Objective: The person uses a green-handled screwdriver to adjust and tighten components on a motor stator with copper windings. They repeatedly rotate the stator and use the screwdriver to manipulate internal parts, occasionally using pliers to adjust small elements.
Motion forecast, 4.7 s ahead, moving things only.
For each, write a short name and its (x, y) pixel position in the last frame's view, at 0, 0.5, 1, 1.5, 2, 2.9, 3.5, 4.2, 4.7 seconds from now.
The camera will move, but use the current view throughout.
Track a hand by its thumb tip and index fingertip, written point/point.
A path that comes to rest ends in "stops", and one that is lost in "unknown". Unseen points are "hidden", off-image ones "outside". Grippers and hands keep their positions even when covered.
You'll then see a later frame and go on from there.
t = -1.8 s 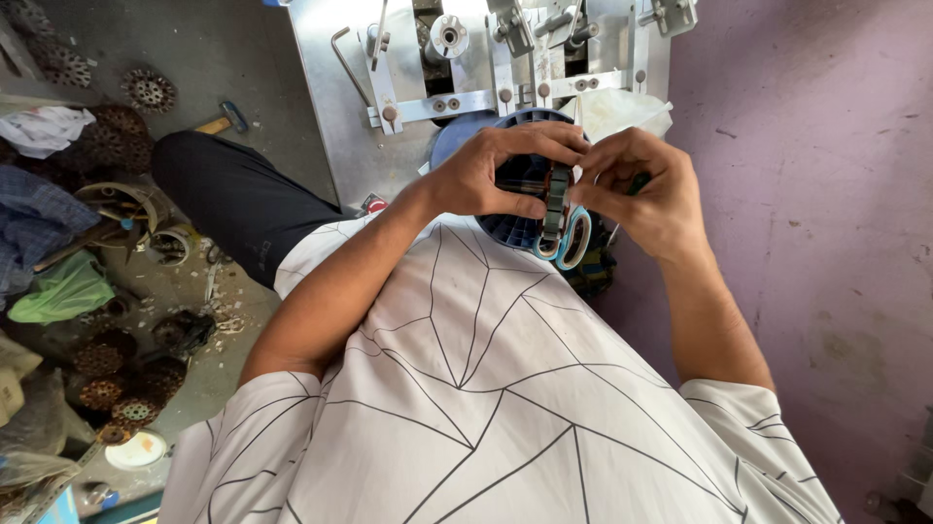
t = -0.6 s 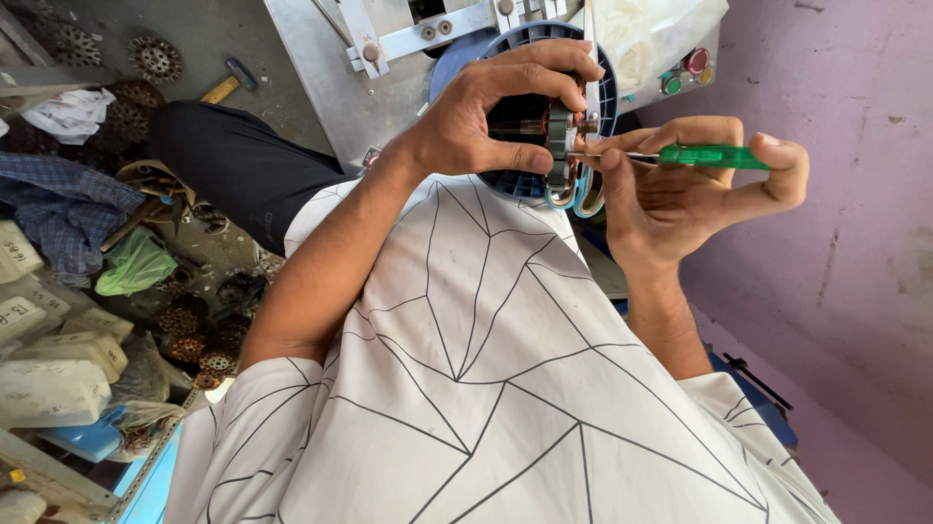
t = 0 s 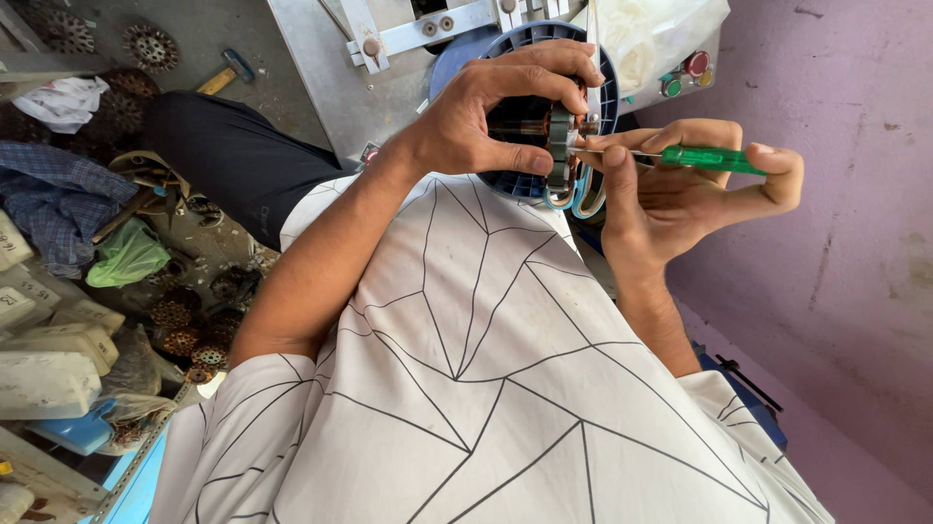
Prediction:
green-handled screwdriver: (685, 156) (658, 182) (680, 135) (705, 147) (682, 143) (650, 186) (645, 86) (624, 95) (626, 105)
left hand: (551, 179)/(575, 118) (547, 180)/(576, 122) (548, 171)/(577, 113) (549, 167)/(578, 110) (552, 166)/(581, 109) (556, 163)/(581, 105) (550, 162)/(583, 99) (556, 163)/(589, 88) (555, 163)/(586, 89)
right hand: (617, 136)/(722, 158) (601, 153)/(701, 184) (618, 118)/(733, 109) (655, 116)/(795, 135) (627, 114)/(738, 118) (612, 150)/(684, 194) (573, 135)/(582, 123) (584, 130)/(606, 114) (585, 130)/(602, 117)

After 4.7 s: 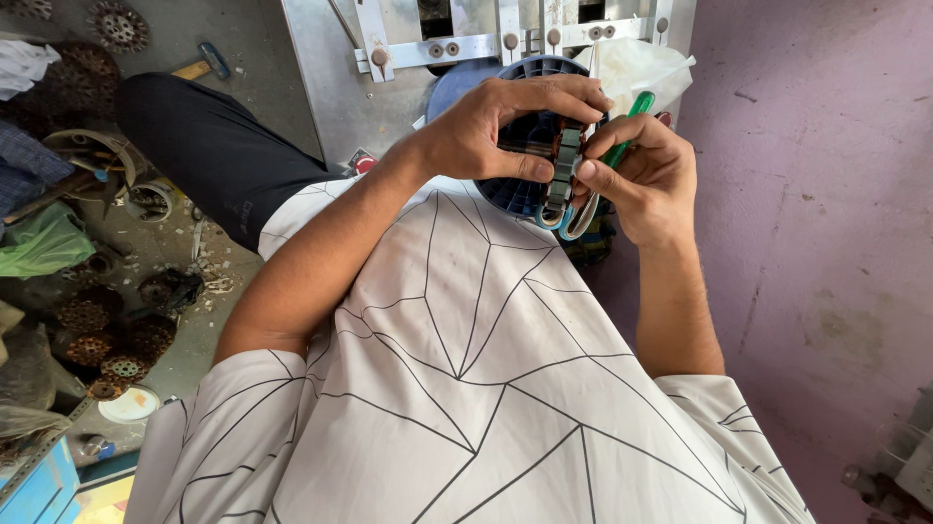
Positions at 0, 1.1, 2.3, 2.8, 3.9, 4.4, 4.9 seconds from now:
green-handled screwdriver: (621, 143) (676, 165) (642, 134) (629, 131) (622, 148) (627, 150) (625, 139)
left hand: (553, 185)/(589, 123) (553, 174)/(598, 127) (554, 193)/(594, 123) (561, 187)/(601, 124) (555, 169)/(596, 128) stops
right hand: (583, 160)/(598, 151) (647, 156)/(718, 126) (585, 169)/(599, 159) (585, 158)/(599, 152) (587, 164)/(611, 152) (584, 167)/(603, 152) (588, 165)/(606, 134)

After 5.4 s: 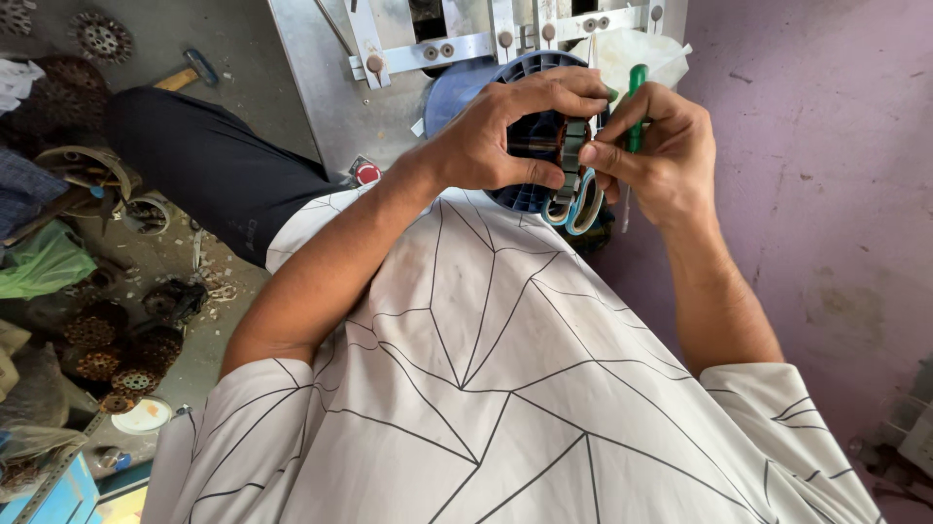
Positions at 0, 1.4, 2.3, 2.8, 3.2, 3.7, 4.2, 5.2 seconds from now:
motor stator with copper windings: (574, 154) (581, 167) (585, 183) (573, 180) (574, 179) (577, 171) (593, 185) (593, 121)
green-handled screwdriver: (634, 134) (689, 180) (697, 149) (623, 125) (626, 131) (626, 113) (730, 120) (225, 116)
left hand: (564, 190)/(596, 111) (569, 180)/(600, 135) (570, 191)/(605, 140) (562, 213)/(605, 139) (562, 194)/(600, 142) (559, 182)/(601, 121) (571, 169)/(606, 115) (572, 93)/(597, 51)
right hand: (586, 144)/(612, 141) (631, 158)/(745, 175) (624, 157)/(654, 133) (581, 164)/(609, 171) (583, 171)/(607, 164) (588, 150)/(605, 148) (645, 154)/(664, 154) (192, 159)/(190, 152)

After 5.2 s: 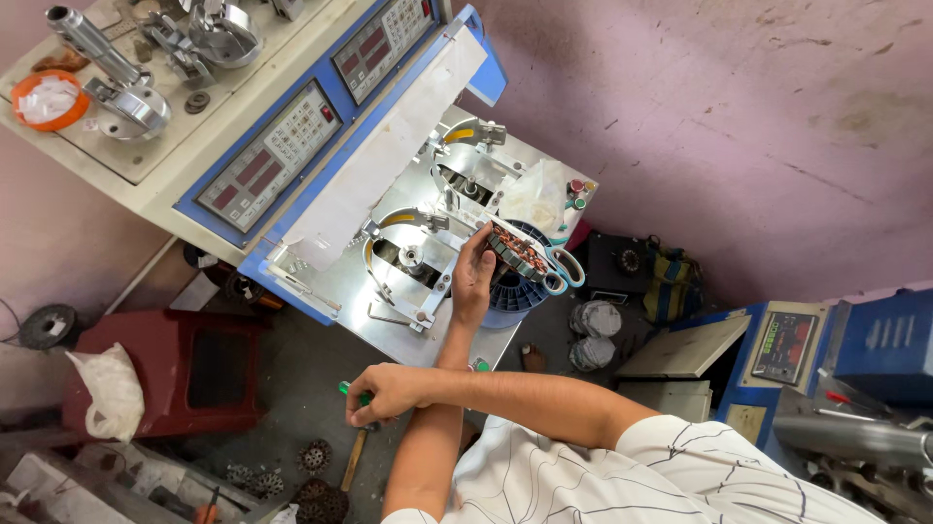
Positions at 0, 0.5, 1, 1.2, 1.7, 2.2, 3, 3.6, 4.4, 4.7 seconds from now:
motor stator with copper windings: (516, 252) (549, 262) (542, 275) (534, 287) (528, 294) (511, 292) (516, 292) (520, 293) stops
green-handled screwdriver: (359, 394) (437, 413) (526, 325) (574, 254) (591, 226) (578, 279) (578, 303) (561, 286) (545, 249) (530, 260)
left hand: (490, 253)/(489, 228) (535, 265)/(517, 238) (530, 284)/(506, 244) (561, 320)/(501, 248) (560, 318)/(515, 273) (543, 312)/(506, 270) (519, 304)/(517, 280) (526, 305)/(523, 280) (518, 296)/(520, 274) (518, 294)/(520, 273)
right hand: (355, 425)/(353, 424) (449, 439)/(438, 444) (555, 356)/(524, 351) (570, 279)/(550, 248) (565, 247)/(621, 186) (551, 288)/(597, 253) (548, 304)/(590, 297) (540, 288)/(573, 280) (527, 259)/(540, 229) (524, 270)/(519, 239)

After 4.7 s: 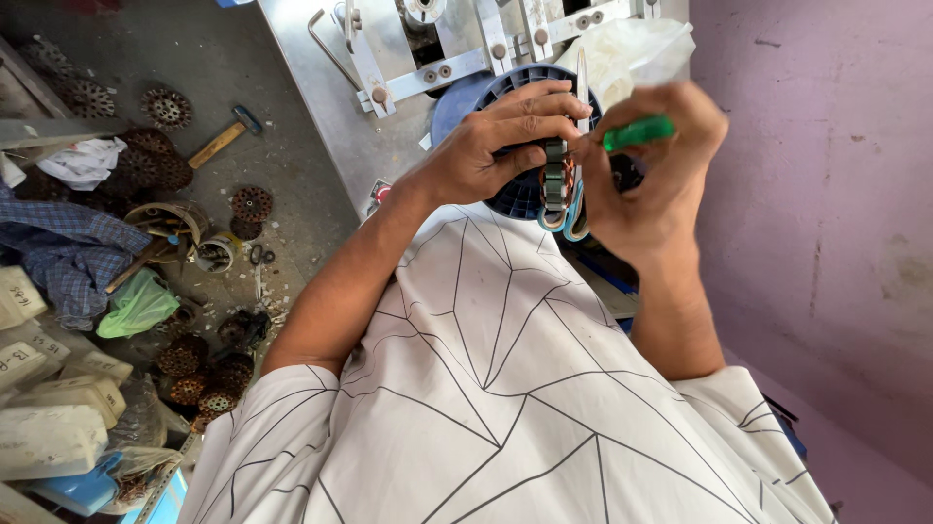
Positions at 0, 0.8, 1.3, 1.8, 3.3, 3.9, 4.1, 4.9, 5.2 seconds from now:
motor stator with copper windings: (557, 172) (583, 150) (585, 156) (588, 171) stops
green-handled screwdriver: (627, 137) (625, 94) (643, 144) (670, 225) (624, 297) (633, 280) (632, 276) (627, 253) (617, 258)
blue-handled scissors: (579, 160) (579, 160) (579, 160) (579, 160) (593, 229) (596, 213) (622, 176) (607, 142) (607, 142)
small white insulation paper piece: hidden hidden hidden (619, 212) (606, 136) (591, 118) (581, 118) (570, 219) (564, 207)
left hand: (550, 161)/(576, 132) (539, 121)/(561, 64) (543, 124)/(566, 80) (611, 236)/(631, 184) (603, 134)/(607, 112) (588, 119)/(592, 102) (582, 130)/(578, 99) (564, 221)/(564, 212) (554, 207)/(559, 190)
right hand: (593, 139)/(656, 97) (616, 86)/(617, 72) (620, 85)/(617, 84) (631, 210)/(638, 206) (567, 300)/(572, 258) (575, 281)/(577, 245) (602, 239)/(626, 213) (577, 223)/(586, 217) (572, 217)/(580, 212)

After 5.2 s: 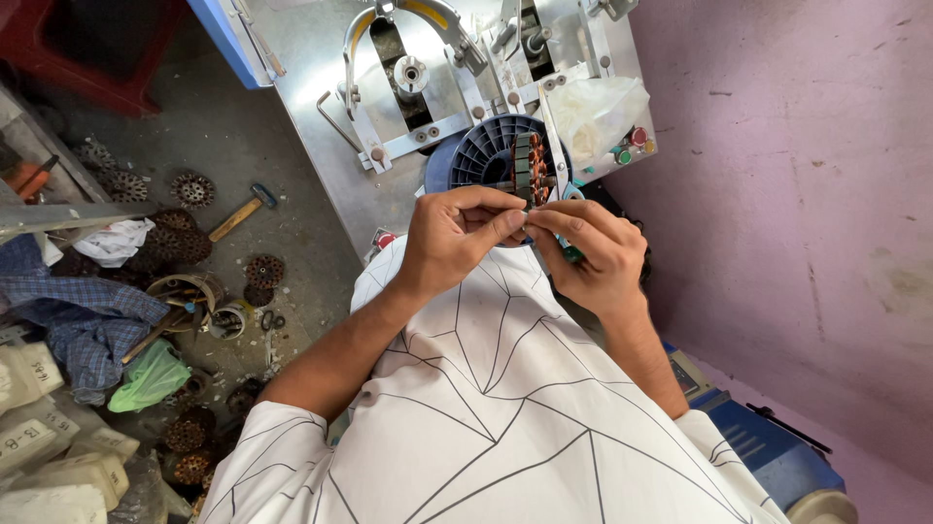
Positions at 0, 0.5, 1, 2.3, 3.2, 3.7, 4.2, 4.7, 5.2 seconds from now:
motor stator with copper windings: (529, 170) (529, 170) (529, 170) (529, 170) (529, 170) (522, 172) (520, 178) (512, 181) (509, 181)
green-handled screwdriver: (574, 253) (571, 250) (578, 233) (577, 253) (588, 242) (590, 226) (571, 221) (553, 217) (595, 174)
small white insulation paper piece: (526, 215) (529, 217) (534, 213) (532, 219) (538, 225) (547, 188) (540, 185) (531, 186) (540, 186)
left hand: (518, 217)/(522, 204) (522, 217)/(523, 209) (522, 211)/(528, 203) (523, 219)/(526, 213) (531, 235)/(530, 213) (526, 204)/(524, 142) (523, 194)/(537, 160) (520, 188)/(533, 162) (516, 197)/(533, 155)
right hand: (533, 223)/(536, 215) (536, 221)/(540, 211) (534, 224)/(548, 207) (539, 225)/(540, 214) (541, 236)/(548, 216) (548, 196)/(555, 183) (543, 194)/(548, 189) (537, 194)/(536, 189) (545, 192)/(548, 176)

